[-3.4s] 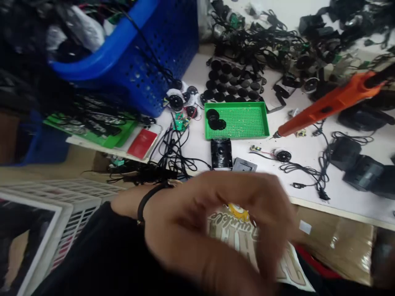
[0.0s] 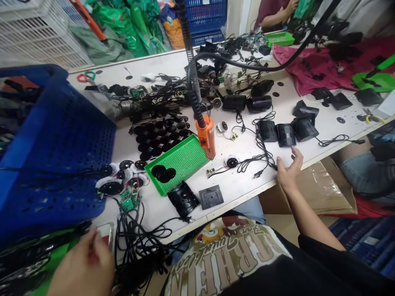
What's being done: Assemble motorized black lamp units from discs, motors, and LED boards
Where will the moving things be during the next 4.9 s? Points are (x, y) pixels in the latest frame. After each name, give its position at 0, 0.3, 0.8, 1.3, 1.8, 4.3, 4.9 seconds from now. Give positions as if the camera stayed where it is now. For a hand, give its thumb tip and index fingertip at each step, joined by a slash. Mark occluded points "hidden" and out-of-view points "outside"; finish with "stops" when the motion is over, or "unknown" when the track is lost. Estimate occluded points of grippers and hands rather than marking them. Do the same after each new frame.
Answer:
black half-shell lamp casing: (286, 135) (286, 135) (286, 135) (286, 135) (286, 135) (321, 146) (190, 191)
left hand: (104, 240)/(100, 224) (199, 210)/(200, 195) (211, 204)/(208, 191) (201, 198)/(200, 183) (203, 196)/(205, 184) (214, 196)/(218, 186) (179, 193)/(178, 181)
right hand: (278, 159)/(291, 147) (269, 148)/(279, 136) (261, 134)/(271, 126) (282, 141)/(290, 134) (282, 136)/(294, 126) (324, 166)/(313, 160) (205, 219)/(190, 214)

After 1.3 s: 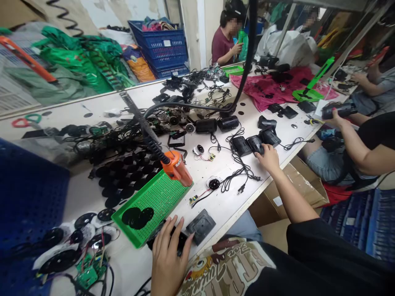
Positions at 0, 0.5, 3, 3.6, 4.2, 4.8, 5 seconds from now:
black half-shell lamp casing: (255, 145) (255, 145) (286, 154) (174, 231) (174, 225) (164, 234) (157, 240)
left hand: (188, 236)/(184, 219) (190, 233)/(189, 219) (201, 229)/(203, 217) (159, 240)/(157, 225) (167, 231)/(151, 215) (145, 241)/(144, 226) (139, 243)/(145, 232)
right hand: (256, 153)/(261, 145) (255, 148)/(263, 139) (291, 172)/(283, 168) (194, 262)/(174, 264) (197, 251)/(181, 252) (202, 242)/(186, 244) (214, 220)/(202, 219)

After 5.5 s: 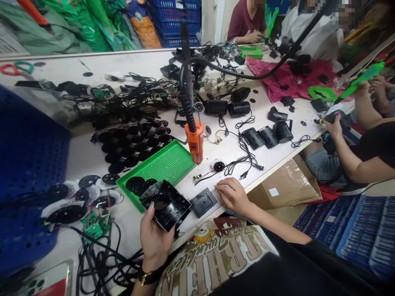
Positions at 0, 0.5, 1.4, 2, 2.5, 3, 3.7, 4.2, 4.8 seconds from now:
black half-shell lamp casing: (167, 206) (165, 211) (175, 209) (173, 209) (176, 202) (183, 209) (158, 195) (141, 181) (151, 169)
motor with black disc and wired LED board: (218, 166) (218, 166) (215, 153) (218, 156) (229, 185) (183, 203) (225, 177) stops
left hand: (152, 202)/(158, 196) (151, 208)/(156, 202) (156, 203)/(168, 192) (156, 202)/(170, 193) (155, 197)/(171, 186) (167, 201)/(173, 186) (128, 192)/(159, 180) (114, 177)/(144, 168) (134, 158)/(147, 154)
right hand: (220, 192)/(214, 189) (284, 132)/(289, 129) (219, 157)/(217, 151) (217, 162)/(217, 151) (230, 195)/(225, 170) (190, 210)/(172, 198) (233, 176)/(220, 175) (236, 178)/(227, 176) (235, 178)/(228, 179)

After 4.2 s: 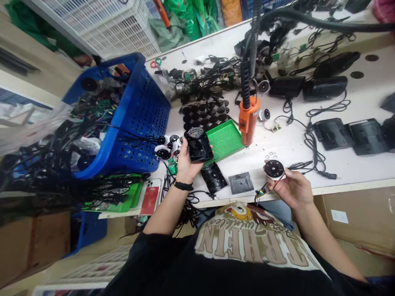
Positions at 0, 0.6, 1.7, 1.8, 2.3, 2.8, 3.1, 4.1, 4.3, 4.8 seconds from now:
black half-shell lamp casing: (199, 146) (207, 138) (210, 152) (213, 154) (218, 161) (205, 163) (195, 163) (187, 164) stops
motor with black disc and wired LED board: (274, 170) (273, 169) (262, 168) stops
thin black pattern disc: hidden hidden hidden hidden hidden (214, 154) (210, 155) (205, 156) (206, 155) (206, 151)
left hand: (185, 137)/(203, 136) (198, 126)/(207, 125) (196, 134)/(214, 129) (198, 138)/(215, 132) (205, 152)/(218, 148) (192, 154)/(205, 149) (180, 155)/(192, 149) (171, 158)/(186, 148) stops
right hand: (284, 172)/(273, 166) (282, 172)/(273, 170) (264, 172)/(262, 164) (268, 170)/(266, 161) (225, 174)/(214, 164) (230, 159)/(223, 154) (226, 159)/(218, 155) (217, 176)/(207, 170) (218, 175)/(205, 167) (220, 171)/(206, 156)

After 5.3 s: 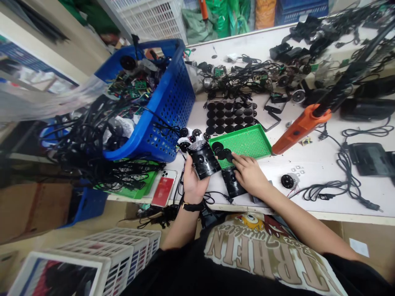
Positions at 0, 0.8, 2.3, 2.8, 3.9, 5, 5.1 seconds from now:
black half-shell lamp casing: (203, 160) (233, 139) (255, 176) stops
motor with black disc and wired LED board: (288, 181) (288, 181) (281, 184) (255, 175) (252, 175) (254, 172) (253, 172)
thin black pattern disc: (229, 155) (237, 157) stops
left hand: (188, 151)/(201, 145) (244, 141)/(233, 124) (245, 161)/(258, 162) (243, 163)/(260, 162) (243, 162)/(258, 161) (240, 158)/(260, 160) (240, 158)/(260, 160)
right hand: (236, 170)/(230, 162) (270, 185)/(266, 175) (294, 181)/(293, 183) (264, 172)/(265, 175) (263, 173)/(263, 177) (269, 171)/(269, 175) (267, 171)/(267, 176)

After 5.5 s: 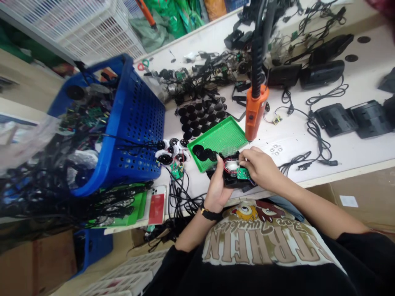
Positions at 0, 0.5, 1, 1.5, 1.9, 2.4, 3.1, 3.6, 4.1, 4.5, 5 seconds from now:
black half-shell lamp casing: (233, 170) (235, 166) (230, 161) (236, 166) (238, 167) (240, 168) (239, 169) (237, 168) (232, 166) (228, 166) (225, 166)
motor with black disc and wired LED board: (232, 166) (232, 160) (230, 160) (236, 168) (237, 164) (237, 162) (237, 164) (236, 165) (232, 165) (228, 168) (224, 167)
left hand: (222, 157)/(237, 156) (227, 152)/(234, 152) (218, 150)/(230, 147) (224, 155)/(236, 152) (220, 150)/(243, 148) (221, 152)/(241, 148) (228, 152)/(240, 153) (226, 154)/(236, 154) (222, 155)/(227, 153) (219, 157)/(226, 156) (215, 156)/(221, 156)
right hand: (244, 163)/(244, 168) (243, 157)/(242, 161) (251, 179)/(252, 177) (246, 161)/(248, 164) (247, 158)/(250, 164) (245, 157)/(249, 162) (246, 160)/(250, 164) (252, 158)/(251, 161) (254, 176)/(245, 172) (242, 177)/(237, 180) (236, 173)/(229, 176)

